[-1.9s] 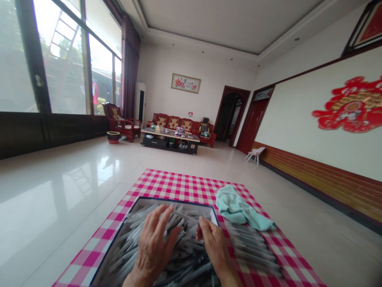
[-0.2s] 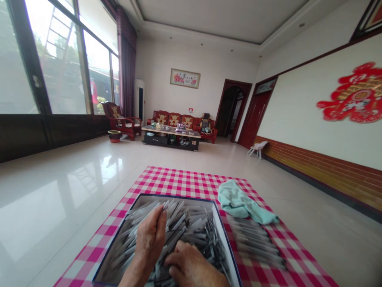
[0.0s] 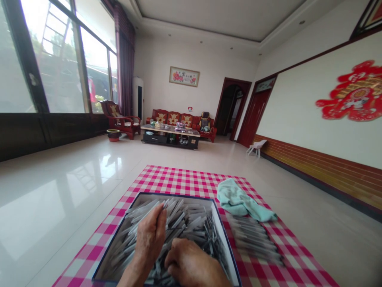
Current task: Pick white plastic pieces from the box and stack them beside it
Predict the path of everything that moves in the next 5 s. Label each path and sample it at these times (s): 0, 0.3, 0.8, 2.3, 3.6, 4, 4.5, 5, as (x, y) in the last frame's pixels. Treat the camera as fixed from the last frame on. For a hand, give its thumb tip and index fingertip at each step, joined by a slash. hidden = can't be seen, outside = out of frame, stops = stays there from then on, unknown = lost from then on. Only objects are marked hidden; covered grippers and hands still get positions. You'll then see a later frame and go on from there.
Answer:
translucent white pen barrel: (161, 206) (163, 207) (170, 210) (184, 227) (192, 213) (213, 208) (244, 224) hidden
left hand: (165, 211)/(167, 207) (165, 211)/(168, 207) (171, 214)/(173, 211) (182, 230)/(179, 244) (180, 225)/(183, 226) (183, 229)/(185, 221) (181, 228)/(185, 227) (177, 224)/(181, 226)
right hand: (174, 270)/(165, 272) (179, 271)/(167, 273) (187, 234)/(179, 224) (187, 221)/(186, 228) (198, 211)/(195, 209) (219, 201)/(212, 198) (248, 230)/(239, 226) (250, 231)/(239, 223)

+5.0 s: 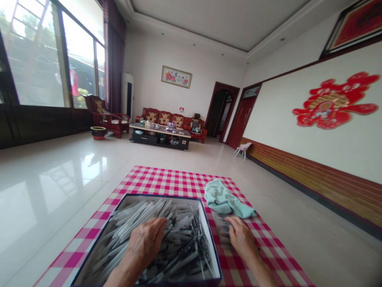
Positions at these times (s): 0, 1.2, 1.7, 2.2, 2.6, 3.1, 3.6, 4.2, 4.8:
translucent white pen barrel: hidden hidden hidden hidden hidden (175, 214) (172, 213) (168, 206) (174, 215)
thin pen refill: hidden (194, 252) (201, 247) (200, 246) (200, 244) (194, 240) hidden hidden (191, 208)
left hand: (164, 223)/(168, 225) (166, 227)/(171, 225) (182, 261)/(182, 259) (180, 267)/(180, 266) (180, 233)/(181, 238) (172, 220)/(175, 214) (170, 218)/(174, 212) (168, 218)/(172, 206) (175, 223)/(179, 213)
right hand: (232, 226)/(223, 219) (194, 246)/(186, 248) (206, 233)/(199, 230) (206, 232)/(199, 230) (206, 232)/(201, 227) (198, 236)/(189, 233) (183, 248)/(177, 252) (189, 221)/(183, 222) (206, 198)/(212, 192)

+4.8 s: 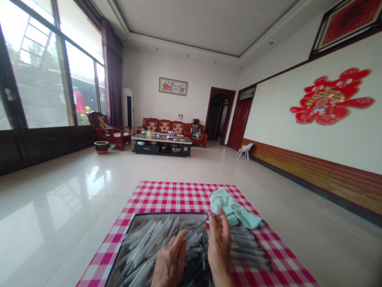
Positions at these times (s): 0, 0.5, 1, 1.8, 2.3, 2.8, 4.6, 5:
translucent white pen barrel: (183, 234) (183, 237) (183, 235) (175, 225) (174, 225) (175, 224) (176, 223) (181, 233)
left hand: (184, 243)/(188, 232) (185, 243)/(188, 233) (184, 242)/(187, 233) (173, 232)/(176, 227) (175, 234)/(177, 229) (175, 234)/(177, 229) (176, 233)/(177, 227) (181, 238)/(183, 232)
right hand: (212, 215)/(217, 207) (209, 217)/(214, 210) (191, 232)/(186, 232) (183, 271)/(177, 276) (176, 272)/(170, 275) (175, 266)/(169, 270) (183, 260)/(178, 263) (191, 235)/(188, 233)

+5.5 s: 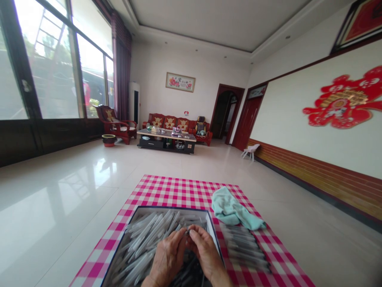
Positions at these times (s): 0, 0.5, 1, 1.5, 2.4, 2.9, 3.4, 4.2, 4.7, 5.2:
left hand: (184, 238)/(189, 232) (185, 238)/(190, 233) (185, 239)/(191, 233) (185, 239)/(189, 241) (186, 240)/(188, 247) (185, 241)/(188, 246) (185, 242)/(189, 246) (186, 242)/(188, 249) (187, 243)/(189, 249) (187, 243)/(190, 245)
right hand: (191, 230)/(189, 229) (192, 230)/(191, 229) (191, 231)/(190, 231) (189, 232)/(188, 233) (188, 230)/(189, 242) (189, 231)/(188, 240) (193, 229)/(191, 241) (190, 230)/(190, 243) stops

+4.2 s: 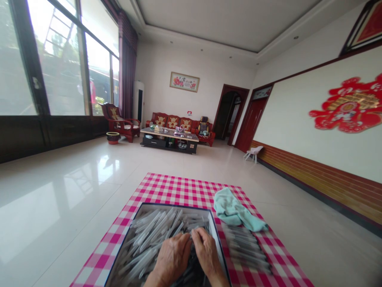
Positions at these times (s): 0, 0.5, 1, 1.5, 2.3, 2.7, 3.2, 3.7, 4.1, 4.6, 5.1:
translucent white pen barrel: (189, 234) (190, 234) (189, 234) (180, 226) (150, 207) (156, 210) (158, 213) (171, 217) (183, 220) (188, 223) (187, 225)
left hand: (189, 240)/(190, 246) (190, 241)/(191, 247) (190, 240)/(193, 243) (184, 229)/(186, 226) (155, 210)/(156, 211) (155, 217)/(155, 213) (156, 218)/(157, 211) unknown
right hand: (193, 229)/(193, 241) (193, 230)/(194, 245) (194, 229)/(195, 244) (202, 223)/(197, 237) (187, 230)/(183, 236) (174, 230)/(165, 230) (162, 237)/(161, 235) (169, 228)/(166, 227) (198, 217)/(197, 214) (196, 219)/(195, 214) (193, 220)/(190, 217)

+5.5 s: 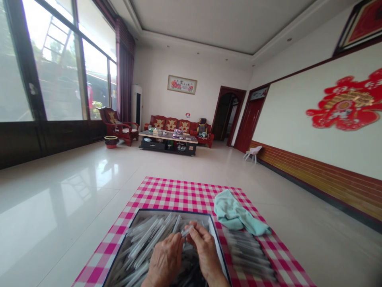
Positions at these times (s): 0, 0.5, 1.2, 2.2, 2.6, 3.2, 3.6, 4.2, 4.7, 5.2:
translucent white pen barrel: (184, 233) (185, 231) (192, 226) (239, 244) hidden hidden hidden hidden hidden hidden
left hand: (180, 238)/(182, 247) (181, 236)/(183, 242) (182, 239)/(187, 224) (175, 233)/(179, 223) (172, 231)/(176, 228) (168, 240)/(173, 236) stops
right hand: (190, 227)/(189, 223) (191, 227)/(189, 222) (191, 227)/(188, 226) (246, 251)/(236, 245) (247, 254)/(235, 243) (199, 237)/(190, 231) (200, 247)/(191, 249) (205, 243)/(196, 244) (199, 246)/(193, 249) (202, 254)/(198, 254)

